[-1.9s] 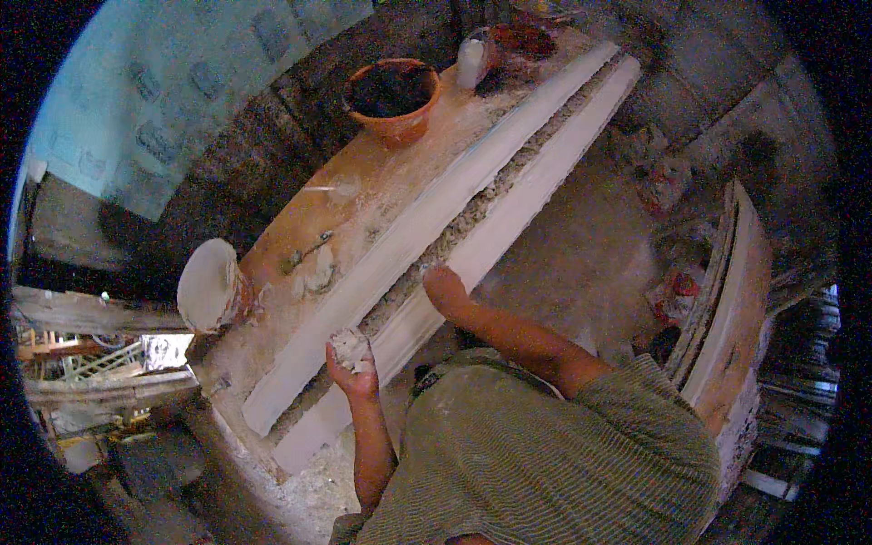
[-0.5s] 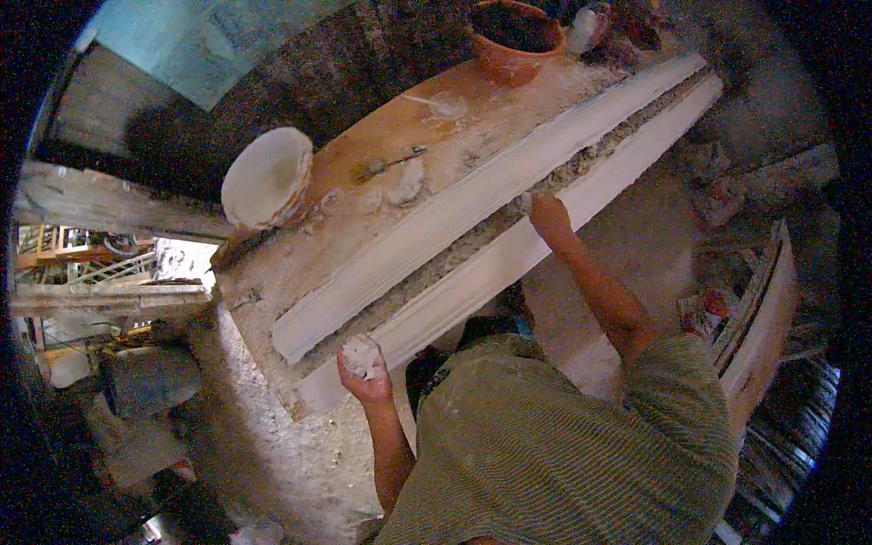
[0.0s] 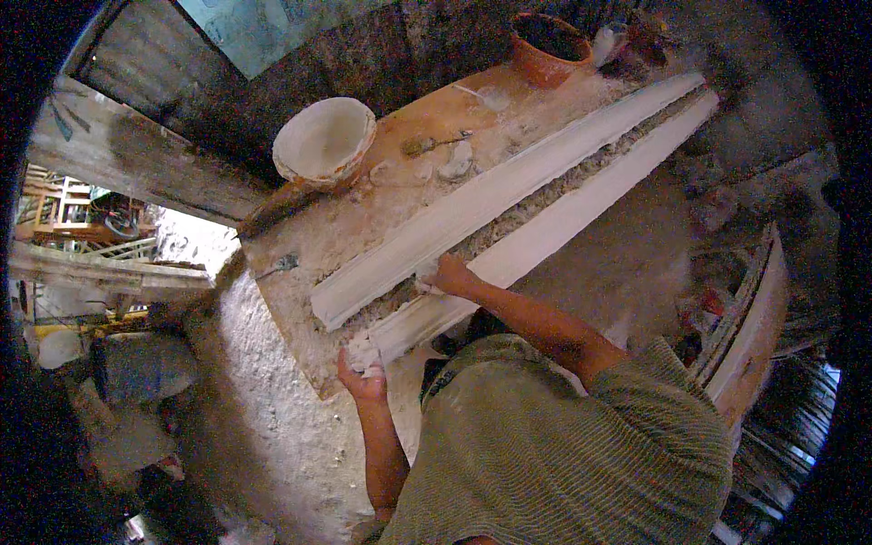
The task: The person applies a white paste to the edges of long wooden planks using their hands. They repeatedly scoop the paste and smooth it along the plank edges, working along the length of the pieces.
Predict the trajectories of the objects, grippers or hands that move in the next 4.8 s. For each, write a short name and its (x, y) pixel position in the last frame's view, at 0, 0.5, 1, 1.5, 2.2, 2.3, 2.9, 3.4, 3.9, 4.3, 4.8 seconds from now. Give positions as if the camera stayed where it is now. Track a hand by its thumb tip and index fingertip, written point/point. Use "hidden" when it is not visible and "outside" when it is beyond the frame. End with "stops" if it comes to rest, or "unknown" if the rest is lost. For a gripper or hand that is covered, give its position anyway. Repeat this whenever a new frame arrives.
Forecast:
lump of white plaster paste: (361, 354) (403, 297) (362, 306) (304, 380) (335, 369) (334, 369) (294, 381) (284, 366) (264, 414) (283, 387) (402, 274)
small blue plaster-coated scraper: (426, 277) (460, 262) (570, 194) (496, 241) (396, 315) (380, 326) (290, 371) (331, 364) (366, 312) (485, 241) (558, 174)
left hand: (347, 351)/(350, 340) (384, 275)/(392, 269) (329, 289)/(345, 279) (287, 369)/(294, 358) (323, 353)/(330, 349) (319, 354)/(330, 349) (276, 367)/(294, 358) (265, 361)/(275, 348) (231, 410)/(236, 414) (247, 382)/(245, 370) (366, 270)/(382, 244)
right hand: (428, 278)/(436, 268) (474, 281)/(455, 268) (567, 198)/(575, 196) (492, 249)/(500, 237) (395, 323)/(403, 317) (379, 333)/(384, 328) (300, 388)/(288, 371) (350, 376)/(331, 360) (372, 325)/(372, 317) (483, 251)/(485, 240) (554, 179)/(557, 167)

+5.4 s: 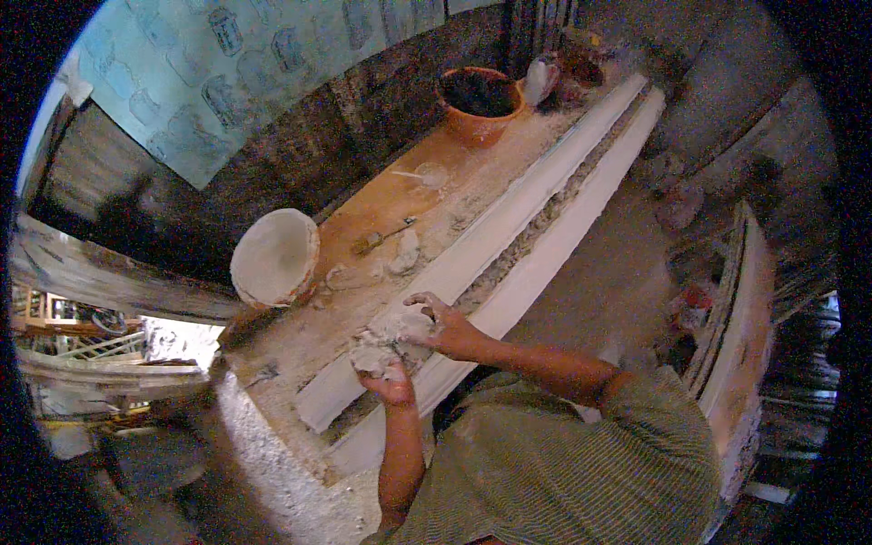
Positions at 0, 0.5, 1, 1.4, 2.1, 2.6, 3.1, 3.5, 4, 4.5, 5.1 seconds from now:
lump of white plaster paste: (372, 354) (343, 390) (372, 410) (347, 451) (327, 449) (297, 450) (320, 489) (327, 494) (286, 467) (300, 496) (358, 472)
small blue plaster-coated scraper: (413, 320) (519, 187) (494, 213) (408, 286) (326, 370) (350, 364) (347, 345) (316, 381) (297, 449) (334, 342) (440, 246)
left hand: (350, 358)/(354, 338) (325, 400)/(324, 387) (353, 422)/(350, 406) (330, 457)/(330, 448) (308, 448)/(311, 433) (279, 453)/(281, 438) (304, 494)/(303, 483) (313, 501)/(312, 490) (274, 474)/(269, 465) (270, 498)/(263, 477) (321, 473)/(324, 446)
right hand: (409, 334)/(410, 308) (513, 193)/(523, 180) (493, 216)/(497, 210) (412, 294)/(415, 290) (321, 384)/(325, 365) (358, 376)/(341, 366) (353, 353)/(355, 343) (319, 388)/(323, 378) (305, 452)/(296, 444) (337, 351)/(337, 346) (438, 253)/(442, 246)

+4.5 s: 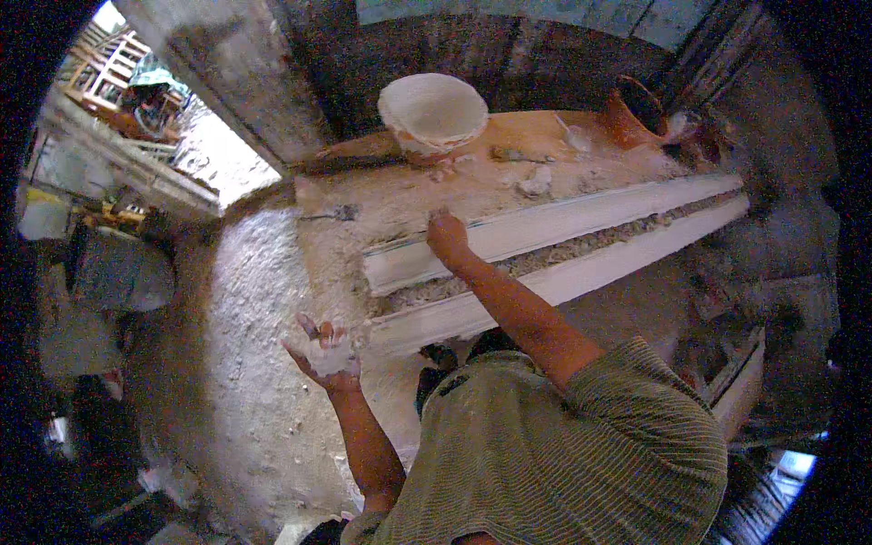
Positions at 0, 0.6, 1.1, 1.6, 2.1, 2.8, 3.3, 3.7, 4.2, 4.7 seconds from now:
lump of white plaster paste: (330, 357) (423, 352) (546, 299) (499, 316) (399, 406) (475, 395) (592, 322) (610, 296) (540, 326) (501, 433)
small blue plaster-coated scraper: (435, 218) (562, 195) (544, 230) (514, 282) (378, 286) (510, 254) (633, 212) (649, 207) (572, 301) (371, 305)
left hand: (284, 345)/(298, 313) (376, 338)/(408, 304) (514, 300)/(538, 279) (474, 315)/(482, 296) (383, 426)/(380, 405) (461, 412)/(456, 396) (576, 331)/(578, 314) (594, 298)/(600, 280) (523, 339)/(523, 320) (477, 465)/(481, 447)
right hand: (433, 228)/(434, 223) (558, 199)/(564, 196) (637, 176)/(639, 176) (518, 286)/(505, 262) (391, 282)/(377, 277) (516, 248)/(508, 242) (642, 212)/(632, 210) (656, 210)/(647, 204) (581, 288)/(575, 313) (381, 301)/(369, 304)

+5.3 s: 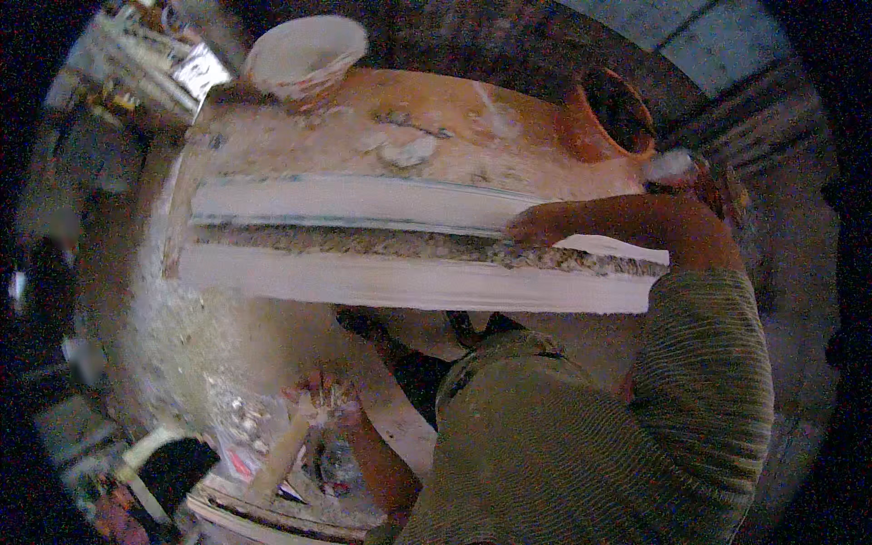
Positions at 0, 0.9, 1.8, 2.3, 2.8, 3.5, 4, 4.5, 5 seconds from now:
lump of white plaster paste: (324, 402) (433, 327) (249, 431) (252, 427) (242, 421) (269, 397) (284, 341) (269, 346) (239, 320)
small blue plaster-coated scraper: (507, 240) (459, 296) (198, 280) (199, 267) (205, 277) (274, 292) (312, 292) (203, 292) (226, 315)
left hand: (293, 384)/(308, 383) (401, 323)/(421, 301) (239, 434)/(237, 416) (245, 438)/(237, 420) (237, 434)/(227, 415) (255, 408)/(255, 389) (260, 345)/(272, 324) (254, 355)/(255, 335) (229, 323)/(227, 307)
right hand: (528, 250)/(518, 244) (471, 302)/(445, 290) (204, 274)/(201, 270) (203, 268)/(200, 260) (215, 275)/(215, 270) (276, 286)/(266, 285) (316, 283)/(308, 282) (201, 287)/(199, 282) (231, 309)/(221, 307)

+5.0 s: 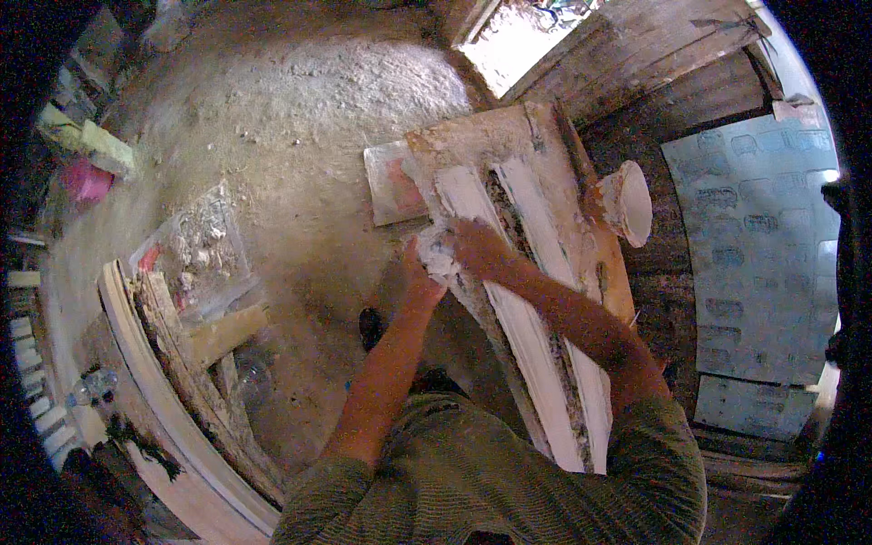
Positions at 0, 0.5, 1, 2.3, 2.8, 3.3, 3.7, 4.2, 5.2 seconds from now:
lump of white plaster paste: (435, 255) (390, 245) (407, 321) (508, 409) (370, 314) (324, 323) (439, 319) (494, 356) (551, 469)
small blue plaster-coated scraper: (447, 247) (425, 213) (451, 260) (542, 424) (510, 330) (551, 295) (484, 280) (501, 336) (557, 456)
left hand: (423, 244)/(437, 234) (365, 232)/(385, 223) (387, 306)/(404, 300) (508, 390)/(518, 392) (353, 306)/(368, 292) (306, 312)/(324, 300) (442, 312)/(436, 296) (502, 353)/(493, 338) (561, 469)/(552, 458)
right hand: (459, 251)/(452, 237) (444, 223)/(435, 207) (465, 267)/(465, 263) (547, 427)/(546, 416) (519, 342)/(513, 321) (545, 306)/(552, 287) (496, 287)/(489, 275) (506, 329)/(509, 321) (563, 453)/(566, 448)

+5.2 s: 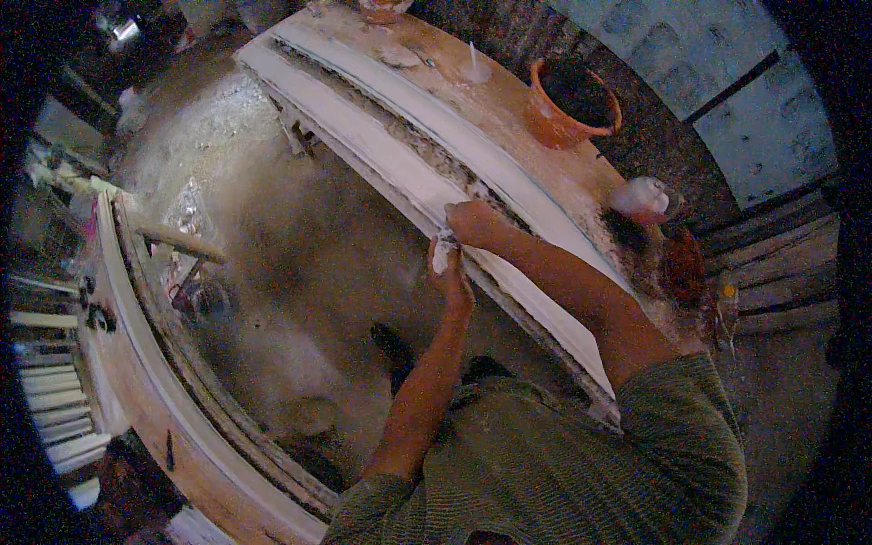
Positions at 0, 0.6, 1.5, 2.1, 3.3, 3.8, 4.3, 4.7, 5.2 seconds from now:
lump of white plaster paste: (441, 255) (560, 362) (639, 443) (629, 458) (594, 471) (592, 472) (601, 469) (597, 465) (612, 433)
small blue plaster-coated scraper: (447, 234) (560, 340) (639, 424) (645, 468) (652, 421) (663, 434) (648, 430) (661, 440) (638, 445)
left hand: (455, 247)/(435, 236) (574, 361)/(556, 349) (645, 436)/(638, 428) (621, 456)/(632, 445) (574, 474)/(589, 464) (574, 474)/(590, 463) (586, 469)/(600, 457) (586, 462)/(599, 453) (598, 434)/(611, 421)
right hand: (453, 225)/(456, 217) (568, 337)/(569, 327) (645, 428)/(645, 421) (647, 474)/(650, 464) (659, 423)/(653, 415) (668, 440)/(664, 432) (652, 433)/(648, 426) (668, 440)/(667, 434) (641, 453)/(643, 440)

